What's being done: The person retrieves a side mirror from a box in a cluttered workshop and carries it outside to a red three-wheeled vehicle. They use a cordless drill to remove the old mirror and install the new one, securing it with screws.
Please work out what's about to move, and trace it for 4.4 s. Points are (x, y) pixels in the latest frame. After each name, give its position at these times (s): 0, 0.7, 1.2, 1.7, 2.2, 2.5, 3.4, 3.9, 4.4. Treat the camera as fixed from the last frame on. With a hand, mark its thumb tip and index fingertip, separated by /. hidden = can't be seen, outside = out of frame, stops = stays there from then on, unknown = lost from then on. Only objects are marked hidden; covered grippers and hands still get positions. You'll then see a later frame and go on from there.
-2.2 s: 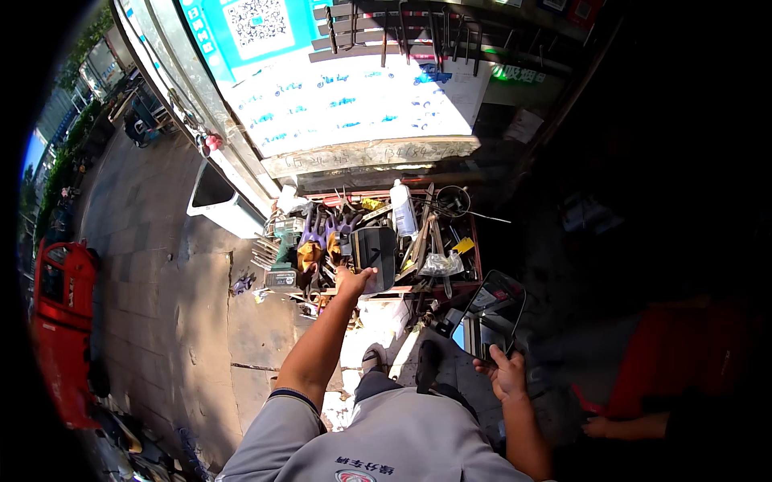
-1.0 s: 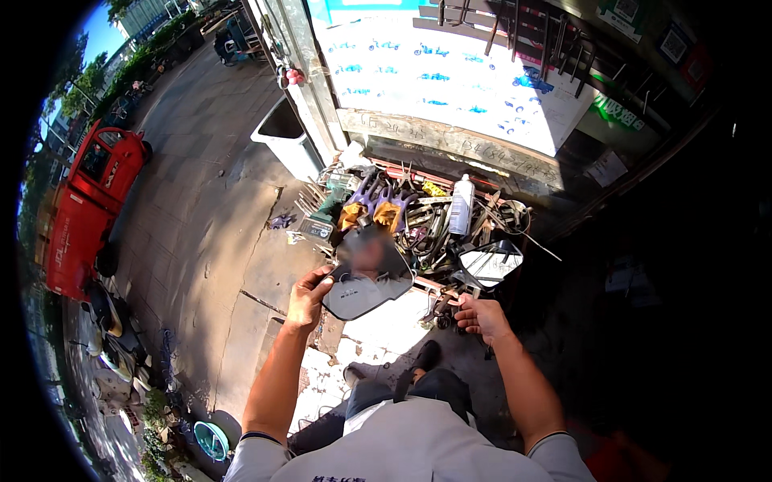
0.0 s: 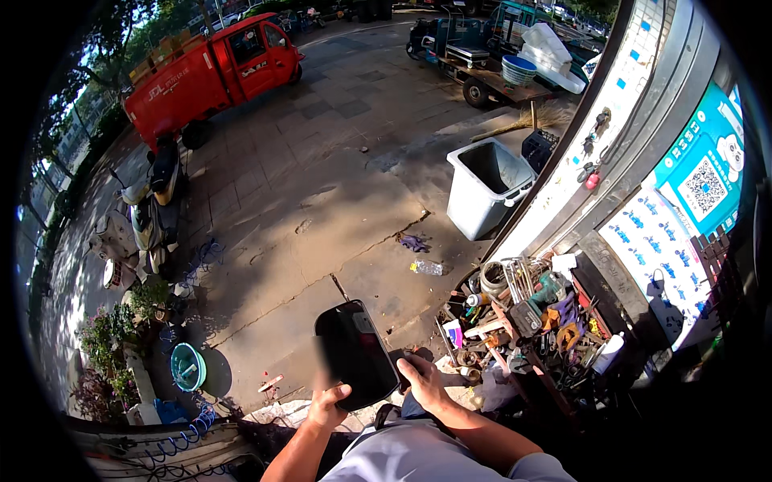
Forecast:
black side mirror with orange reflector: (356, 354) (312, 209) (307, 112) (292, 89) (281, 101) (278, 120) (312, 71) (329, 99) (364, 100)
left hand: (348, 390)/(349, 355) (294, 217)/(310, 214) (311, 118)/(317, 120) (305, 92)/(305, 93) (286, 105)/(285, 108) (284, 123)/(283, 125) (313, 74)/(310, 76) (334, 95)/(337, 98) (363, 94)/(367, 95)
right hand: (401, 362)/(398, 369) (352, 213)/(356, 228) (325, 122)/(326, 129) (307, 94)/(308, 99) (328, 56)/(329, 58) (337, 38)/(338, 39) unknown

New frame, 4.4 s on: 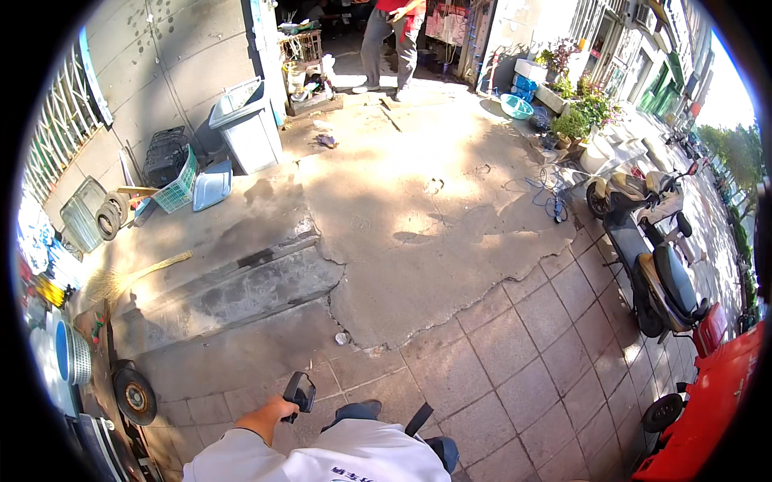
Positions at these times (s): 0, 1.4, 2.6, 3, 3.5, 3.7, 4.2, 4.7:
black side mirror with orange reflector: (300, 392) (380, 200) (390, 93) (398, 88) (397, 95) (402, 101) (440, 90) (416, 135)
left hand: (297, 409)/(290, 409) (381, 206)/(371, 214) (394, 94)/(395, 98) (404, 85)/(408, 92) (406, 89)/(416, 97) (411, 97)/(423, 100) (446, 87)/(452, 82) (421, 131)/(423, 126)
right hand: outside (537, 219)/(539, 223) (482, 104)/(481, 110) (453, 75)/(453, 78) (410, 64)/(410, 67) (387, 70)/(388, 73) (329, 71)/(329, 74) (266, 127)/(264, 133)

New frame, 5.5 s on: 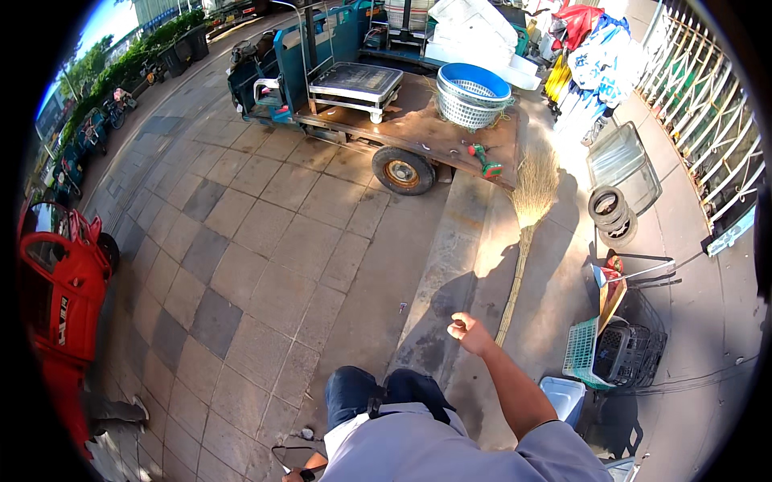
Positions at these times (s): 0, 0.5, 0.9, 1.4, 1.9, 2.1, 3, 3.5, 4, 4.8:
black side mirror with orange reflector: (299, 462) (252, 262) (283, 228) (312, 291) (192, 258) (148, 256) (96, 224) (89, 213) (84, 206) (82, 218)
green cordless drill: (485, 160) (485, 160) hidden hidden hidden hidden hidden (139, 136) (105, 159) (71, 190)
left hand: (300, 451)/(304, 460) (254, 259)/(254, 268) (296, 213)/(280, 226) (313, 288)/(315, 308) (194, 248)/(203, 260) (151, 246)/(153, 263) (96, 216)/(98, 226) (132, 197)/(134, 201) (83, 200)/(84, 207) (80, 212)/(84, 214)
right hand: (451, 332)/(455, 321) (468, 181)/(475, 180) (451, 158)/(455, 158) (370, 141)/(374, 143) (277, 148)/(282, 147) (261, 152)/(265, 151) (174, 150)/(173, 151) (143, 137)/(144, 137) (123, 149)/(124, 150) (77, 186)/(76, 188)

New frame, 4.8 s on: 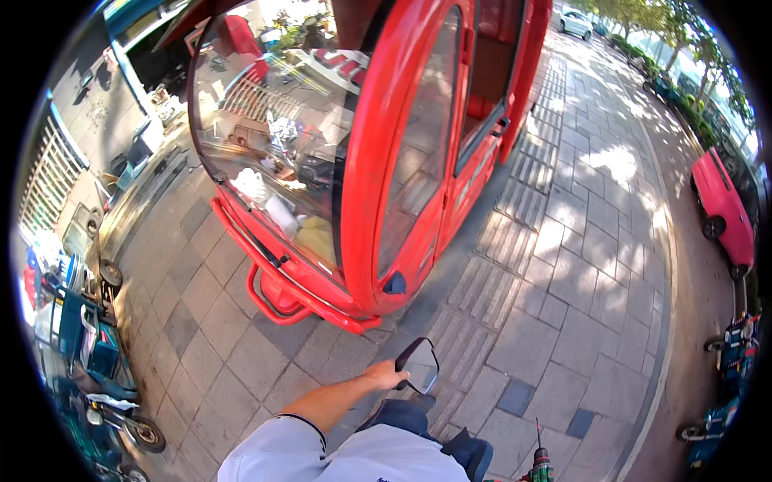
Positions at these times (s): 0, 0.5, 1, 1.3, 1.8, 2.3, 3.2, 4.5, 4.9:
black side mirror with orange reflector: (417, 365) (356, 440) (417, 397) (446, 366) (453, 364) (440, 357) stops
green cordless drill: (540, 468) (597, 338) (536, 292) (503, 296) (479, 292) (475, 296) (473, 302) (462, 315) (464, 315)
left hand: (407, 376)/(391, 371) (365, 450)/(356, 459) (419, 418)/(408, 429) (451, 384)/(441, 391) (450, 376)/(444, 379) (432, 360)/(426, 362) (391, 272)/(398, 274) (390, 279)/(400, 278) (392, 279)/(399, 278)
right hand: outside/(527, 481) (570, 362)/(569, 352) (528, 335)/(518, 327) (499, 321)/(493, 320) (474, 307)/(470, 300) (468, 306)/(466, 295) (465, 332)/(463, 307) (459, 336)/(458, 313) (463, 338)/(462, 315)

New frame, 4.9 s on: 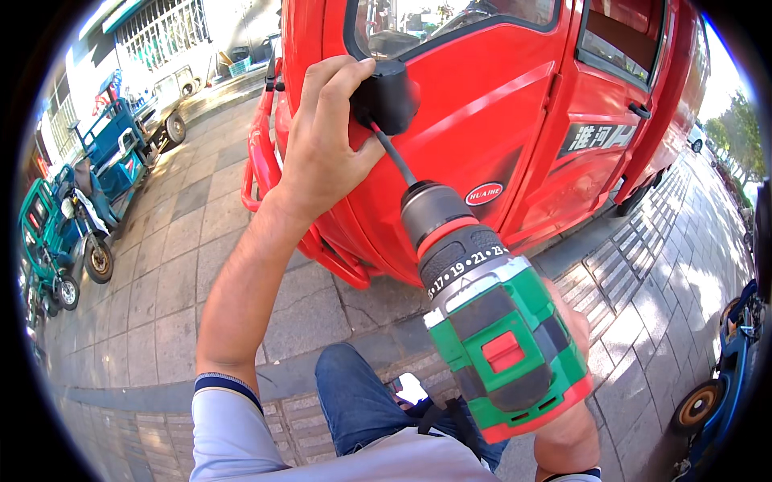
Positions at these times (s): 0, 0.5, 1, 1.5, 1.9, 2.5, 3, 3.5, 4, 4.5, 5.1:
black side mirror with orange reflector: (408, 392) (408, 392) (408, 392) (408, 392) (408, 392) (408, 392) (408, 392) (408, 392) (404, 401) (407, 393) (397, 296)
green cordless drill: (492, 319) (525, 353) (607, 345) (551, 383) (556, 404) stops
broken black mirror mount: (385, 96) (405, 126) (472, 277) (459, 314) (464, 322) (482, 335) (461, 334) (380, 357) (351, 381) (345, 375) hidden
left hand: (378, 125)/(374, 60) (393, 155)/(399, 91) (464, 293)/(465, 255) (463, 335)/(448, 295) (468, 342)/(459, 305) (471, 357)/(486, 314) (458, 350)/(462, 322) (384, 355)/(379, 356) (349, 384)/(340, 379) (392, 388)/(382, 383) (400, 344)/(389, 334)
right hand: (461, 359)/(497, 281) (505, 364)/(528, 307) (575, 393)/(590, 356) (530, 413)/(542, 402) (535, 385)/(537, 383) (482, 329)/(464, 321) (461, 333)/(444, 331) (434, 380)/(440, 383) (424, 416)/(434, 413) (429, 397)/(434, 399) (500, 301)/(506, 278)

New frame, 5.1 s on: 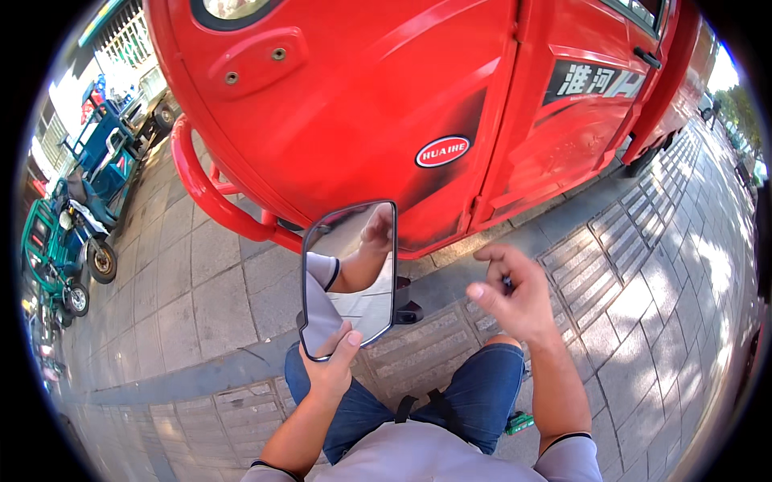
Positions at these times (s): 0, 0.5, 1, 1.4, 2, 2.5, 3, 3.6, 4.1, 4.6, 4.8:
black side mirror with orange reflector: (349, 280) (327, 329) (256, 334) (260, 338) (269, 336) (298, 360) (310, 373) (313, 369) (313, 371) (276, 328) (264, 328)
small metal screws: (508, 284) (452, 331) (402, 366) (405, 374) (397, 369) (388, 369) (399, 373) (385, 367) (402, 364) (403, 365) (370, 374)
left hand: (352, 335)/(346, 321) (319, 409)/(343, 310) (308, 342)/(328, 323) (316, 351)/(329, 332) (322, 353)/(333, 331) (366, 382)/(349, 347) (373, 382)/(356, 355) (377, 380)/(358, 348) (376, 381)/(358, 349) (290, 348)/(318, 328) (288, 352)/(314, 327)
right hand: (465, 290)/(477, 258) (404, 310)/(391, 304) (391, 350)/(385, 349) (407, 360)/(398, 361) (402, 370)/(383, 364) (385, 374)/(376, 367) (383, 377)/(381, 369) (386, 370)/(390, 368) (382, 368)/(389, 366) (406, 368)/(392, 360) (375, 379)/(364, 368)

